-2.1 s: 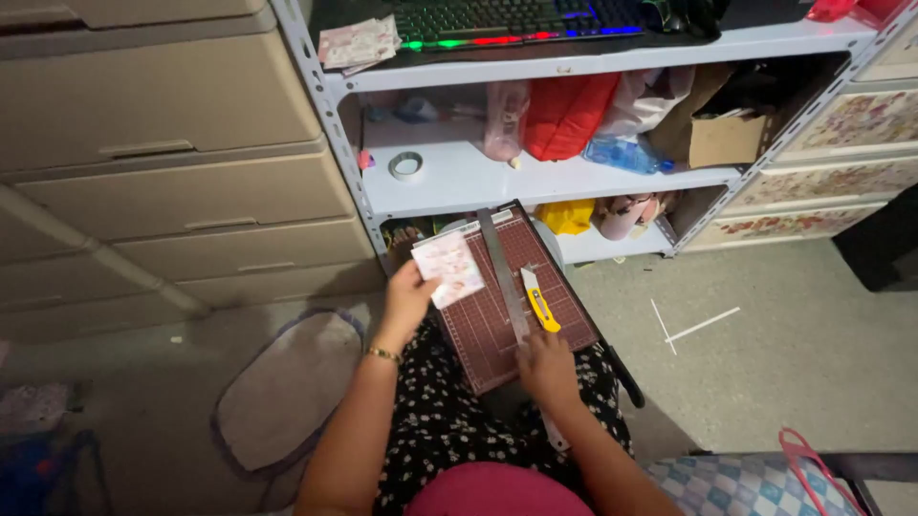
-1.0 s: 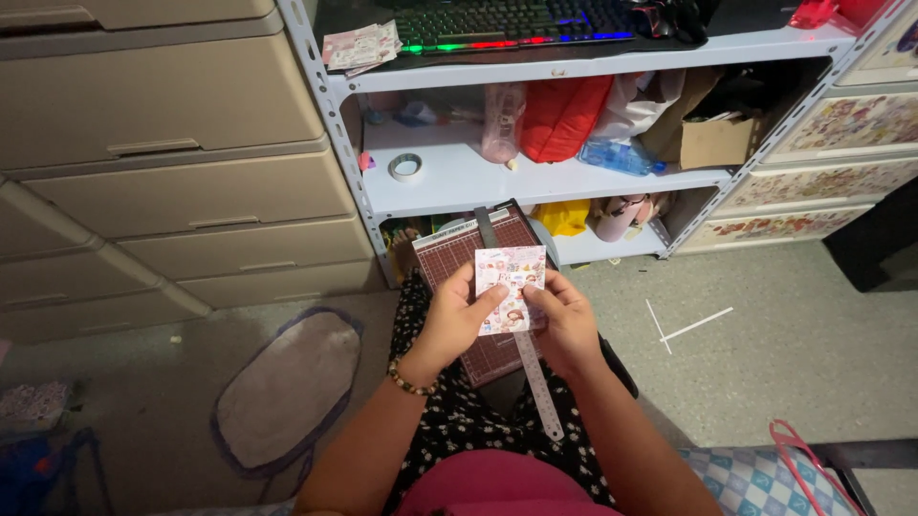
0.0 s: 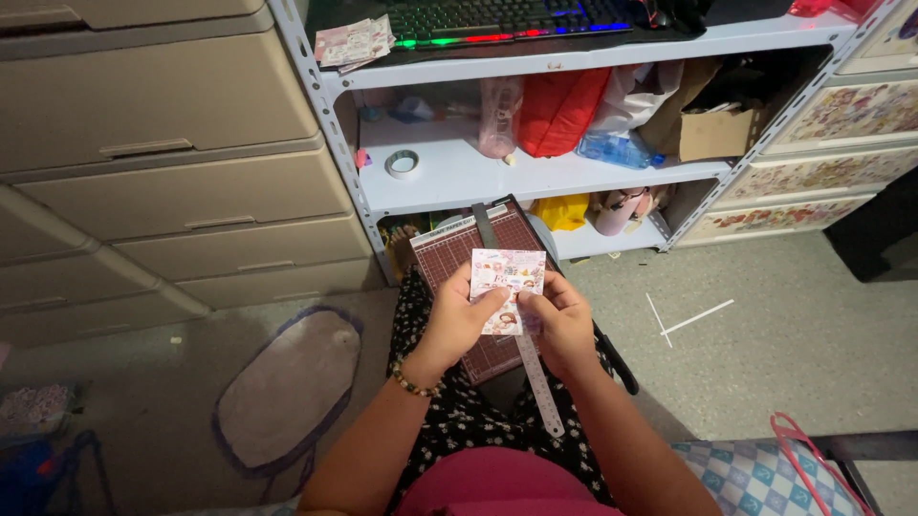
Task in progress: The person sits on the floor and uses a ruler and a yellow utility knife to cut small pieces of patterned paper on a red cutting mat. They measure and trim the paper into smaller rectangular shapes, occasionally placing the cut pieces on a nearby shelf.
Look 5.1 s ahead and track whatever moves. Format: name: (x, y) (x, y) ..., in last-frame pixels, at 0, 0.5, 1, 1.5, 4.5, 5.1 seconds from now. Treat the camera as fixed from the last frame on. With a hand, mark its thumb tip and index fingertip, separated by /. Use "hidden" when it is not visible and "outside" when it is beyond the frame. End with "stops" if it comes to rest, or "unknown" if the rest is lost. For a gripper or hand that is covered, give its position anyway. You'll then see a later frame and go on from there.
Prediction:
left hand: (511, 295)/(505, 271) (514, 299)/(508, 268) (515, 300)/(509, 264) (509, 301)/(503, 263) (409, 251)/(410, 237) (501, 317)/(503, 328)
right hand: (517, 295)/(520, 280) (519, 297)/(521, 284) (523, 297)/(529, 285) (528, 284)/(532, 272) outside (549, 337)/(556, 324)

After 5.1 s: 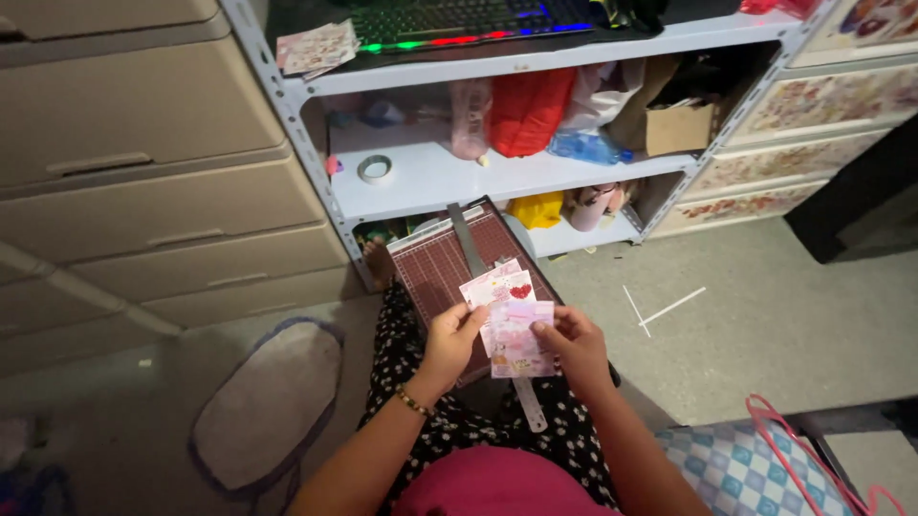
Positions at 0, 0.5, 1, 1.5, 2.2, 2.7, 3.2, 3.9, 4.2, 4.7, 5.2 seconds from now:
steel ruler: (473, 261) (473, 261) (473, 261) (473, 261) (476, 247) (488, 281) (468, 261) (464, 251) (465, 252) stops
pink and lilac patterned paper: (522, 338) (525, 335) (463, 310) (447, 273) (451, 259) (447, 248) (454, 250) (453, 249) (454, 248) stops
pink paper with red heart: (502, 290) (506, 293) (603, 402) hidden hidden hidden hidden hidden hidden hidden hidden
left hand: (485, 311)/(487, 321) (492, 317)/(495, 305) (444, 302)/(439, 292) (440, 276)/(432, 259) (453, 271)/(450, 254) (453, 259)/(445, 242) (437, 257)/(429, 235) (425, 261)/(432, 236) (443, 258)/(438, 242) (444, 257)/(438, 241) (463, 263)/(442, 238)
right hand: (533, 327)/(539, 314) (533, 321)/(537, 316) (616, 398)/(620, 399) (637, 451)/(643, 443) (545, 393)/(549, 361) (555, 428)/(559, 398) (536, 406)/(537, 378) (529, 399)/(527, 370) stops

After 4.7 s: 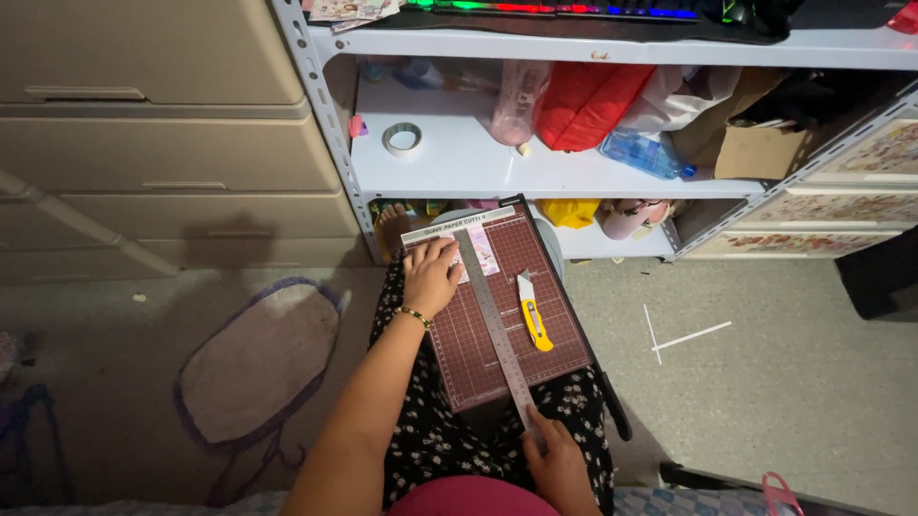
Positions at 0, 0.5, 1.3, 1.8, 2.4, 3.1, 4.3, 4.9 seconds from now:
steel ruler: (496, 331) (497, 334) (506, 351) (505, 351) (505, 352) (504, 356) (483, 291) (470, 254)
yellow utility knife: (534, 314) (534, 314) (527, 283) (493, 262) (491, 263) (491, 278) (494, 288) (470, 261)
left hand: (461, 264)/(458, 243) (482, 272)/(463, 238) (475, 273)/(457, 242) (474, 271)/(459, 240) (473, 273)/(459, 241) (475, 274)/(459, 242) (472, 239)/(471, 231) (470, 216)/(473, 221)
right hand: (526, 438)/(530, 403) (527, 438)/(528, 406) (529, 290)/(530, 292) (489, 268)/(492, 259) (488, 271)/(490, 259) (490, 292)/(493, 277) (492, 303)/(494, 289) (469, 275)/(475, 261)

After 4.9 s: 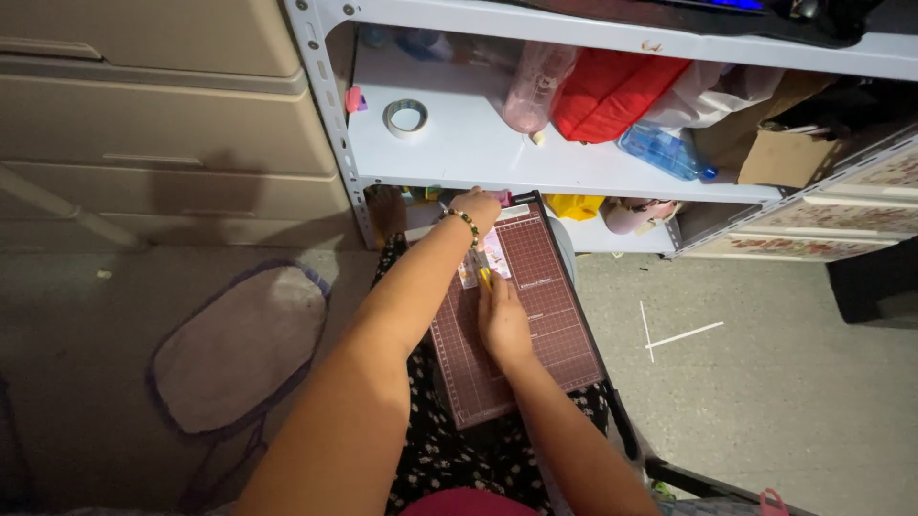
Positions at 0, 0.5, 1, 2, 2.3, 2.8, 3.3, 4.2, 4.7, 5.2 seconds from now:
steel ruler: (480, 259) (479, 260) (480, 260) (480, 270) (480, 271) (507, 361) (504, 338) (553, 434) stops
yellow utility knife: (485, 274) (484, 271) (481, 271) (487, 301) (488, 308) (537, 306) (551, 337) stops
pink and lilac patterned paper: (492, 255) (491, 255) (491, 256) (490, 259) (490, 257) (487, 261) (462, 271) (520, 402) (532, 428) (523, 386)
left hand: (485, 220)/(487, 226) (477, 228)/(481, 226) (475, 239)/(480, 225) (477, 228)/(477, 230) (475, 233)/(479, 224) (469, 251)/(440, 220) (456, 282)/(398, 247) (493, 416)/(501, 358) (508, 452)/(519, 380) (494, 413)/(492, 354)
right hand: (483, 289)/(490, 273) (483, 288)/(489, 270) (482, 291)/(487, 267) (488, 328)/(496, 298) (488, 332)/(498, 305) (531, 329)/(546, 303) (522, 431)/(537, 398) (545, 410)/(543, 379) (544, 419)/(548, 395) (541, 403)/(548, 372)

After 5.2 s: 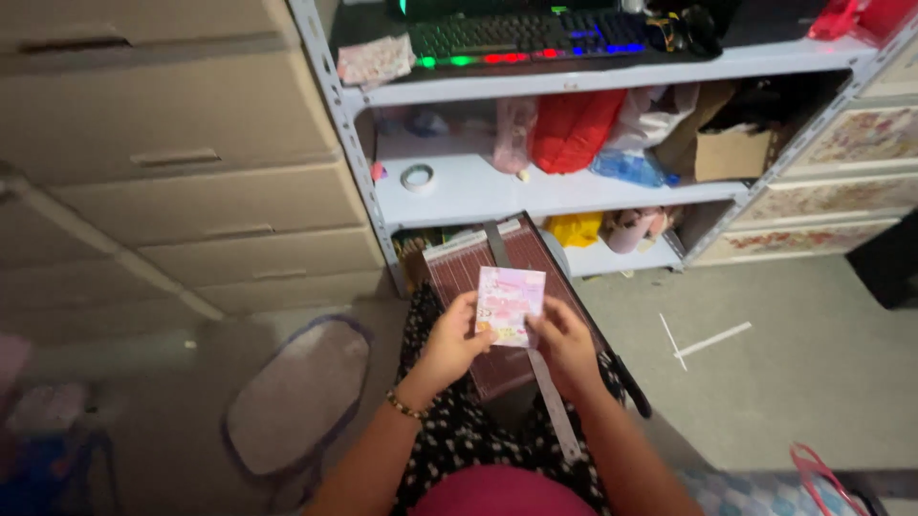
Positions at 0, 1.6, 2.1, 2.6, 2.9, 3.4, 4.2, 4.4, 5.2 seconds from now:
steel ruler: (536, 357) (536, 357) (536, 357) (536, 357) (536, 357) (545, 368) (531, 318) (543, 322) (522, 332)
pink and lilac patterned paper: (509, 305) (391, 63) (391, 62) (382, 68) (382, 68) (382, 68) (382, 68) (382, 68) hidden
pink paper with red heart: hidden hidden hidden hidden (672, 445) (523, 322) (492, 303) (491, 277) (491, 267)
left hand: (495, 337)/(488, 295) (386, 81)/(368, 67) (392, 105)/(381, 69) (474, 243)/(468, 206) (588, 378)/(584, 350) (502, 323)/(496, 301) (501, 320)/(488, 293) (496, 292)/(486, 271) (481, 279)/(474, 254)

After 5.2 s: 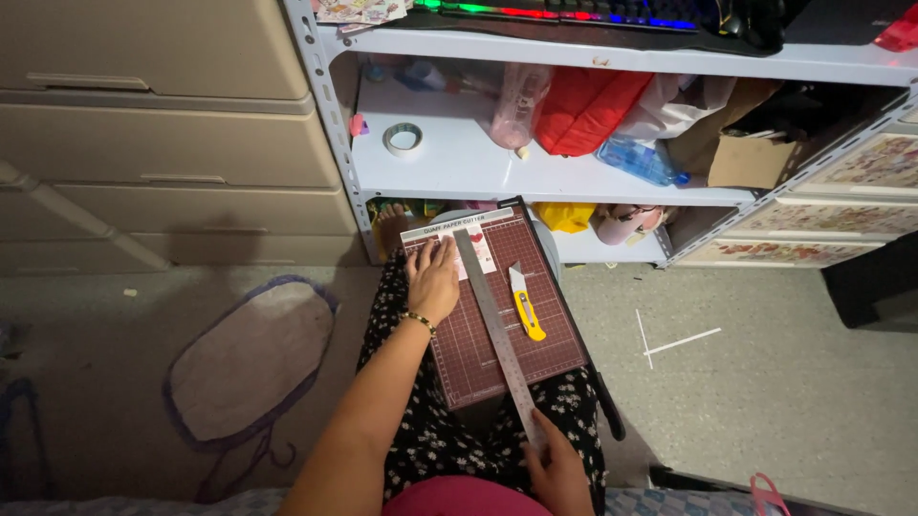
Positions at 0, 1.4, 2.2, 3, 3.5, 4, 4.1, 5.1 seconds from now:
steel ruler: (496, 331) (495, 328) (496, 331) (506, 350) stops
yellow utility knife: (525, 305) (525, 305) (525, 305) (528, 286) (495, 257) stops
left hand: (457, 268)/(453, 238) (447, 262)/(458, 239) (485, 280)/(471, 241) (480, 283)/(466, 238) stops
right hand: (527, 448)/(534, 411) (526, 446)/(530, 404) (524, 447)/(526, 403) (525, 298)/(534, 291) (490, 261)/(493, 248) stops

